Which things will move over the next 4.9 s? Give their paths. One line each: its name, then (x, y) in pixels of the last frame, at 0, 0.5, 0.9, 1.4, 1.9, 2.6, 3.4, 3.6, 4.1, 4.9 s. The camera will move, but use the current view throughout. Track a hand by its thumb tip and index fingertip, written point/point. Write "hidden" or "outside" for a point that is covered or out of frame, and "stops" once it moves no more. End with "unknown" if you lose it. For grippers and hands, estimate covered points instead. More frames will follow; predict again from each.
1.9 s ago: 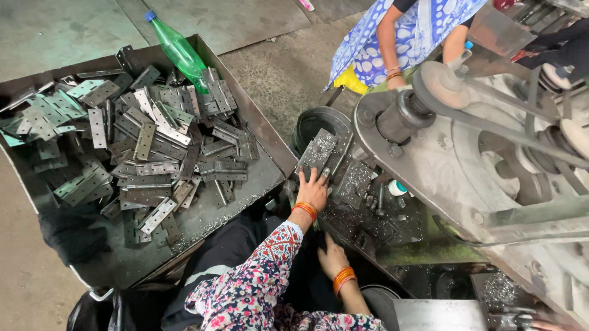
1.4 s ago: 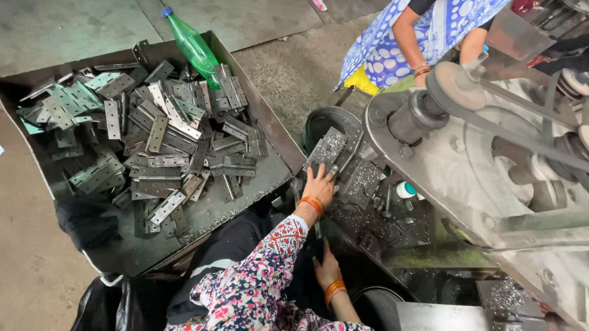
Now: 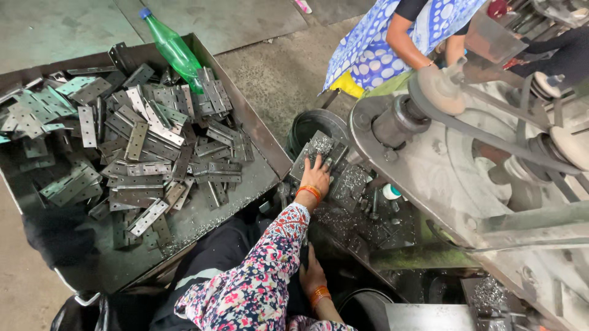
steel hinge: (333, 157) (310, 199) (315, 196) (343, 197) (320, 184) (327, 178) (327, 175) (324, 171) (325, 165) (335, 160)
bent metal machine lever: (305, 243) (309, 229) (309, 231) (311, 227) (311, 227) (305, 241) (305, 241) (304, 237) (299, 242) (306, 245)
left hand: (327, 179)/(328, 170) (311, 216)/(310, 206) (314, 210)/(314, 202) (329, 194)/(326, 189) (307, 197)/(310, 183) (321, 193)/(320, 187) (316, 194)/(317, 183) (317, 194)/(317, 182) (320, 188)/(319, 181) (324, 184)/(325, 177)
right hand: (300, 266)/(312, 243) (309, 253)/(317, 234) (307, 250)/(316, 233) (359, 204)/(365, 196) (318, 206)/(321, 190) (301, 267)/(313, 246) (300, 268)/(310, 245) (300, 266)/(311, 243) (298, 271)/(309, 248) (299, 272)/(309, 247)

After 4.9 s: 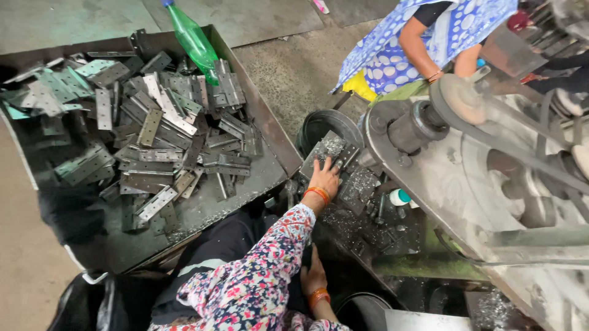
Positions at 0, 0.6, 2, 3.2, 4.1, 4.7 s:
shiny steel hinge: (157, 203) (157, 203) (223, 186) (349, 182) (347, 157) (343, 157)
bent metal machine lever: (309, 238) (314, 219) (311, 219) (317, 229) (313, 230) (310, 228)
left hand: (332, 179)/(333, 172) (230, 198)/(228, 187) (227, 191)/(218, 176) (328, 202)/(334, 189) (328, 188)/(329, 184) (324, 187)/(324, 181)
right hand: (301, 265)/(312, 241) (320, 248)/(330, 228) (316, 248)/(326, 229) (312, 250)/(322, 228) (305, 263)/(318, 238) (309, 251)/(318, 232)

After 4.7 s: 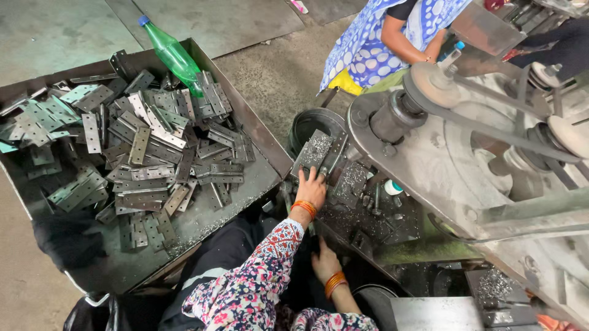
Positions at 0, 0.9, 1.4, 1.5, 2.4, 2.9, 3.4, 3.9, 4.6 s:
shiny steel hinge: (333, 156) (334, 161) (332, 157) (333, 155) (324, 181) (327, 183) (330, 182) (330, 215) (326, 179)
left hand: (322, 188)/(322, 182) (329, 182)/(327, 177) (324, 178)/(325, 173) (325, 177)/(325, 171) (314, 206)/(313, 199) (315, 207)/(315, 200) (319, 203)/(320, 195) (323, 214)/(323, 206) (318, 199)/(320, 184)
right hand: (314, 252)/(322, 233) (309, 265)/(317, 240) (314, 252)/(322, 234) (308, 260)/(316, 238) (318, 245)/(325, 227) (314, 249)/(324, 233) (317, 248)/(328, 230) (333, 231)/(344, 218) (327, 204)/(328, 185)

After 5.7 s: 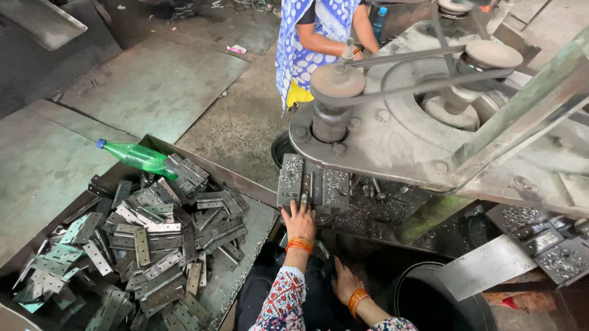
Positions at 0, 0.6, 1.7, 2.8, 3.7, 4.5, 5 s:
dull steel hinge: (190, 313) (190, 313) (190, 313) (172, 330) hidden (306, 189) (306, 186)
left hand: (313, 210)/(307, 204) (310, 210)/(305, 200) (312, 204)/(309, 197) (205, 319)/(189, 314) (224, 274)/(204, 266) (309, 215)/(309, 203) (314, 216)/(309, 212)
right hand: (332, 277)/(337, 253) (333, 289)/(334, 262) (333, 277)/(336, 256) (339, 270)/(340, 251) (332, 267)/(334, 247) (333, 277)/(333, 255) (336, 277)/(337, 254)

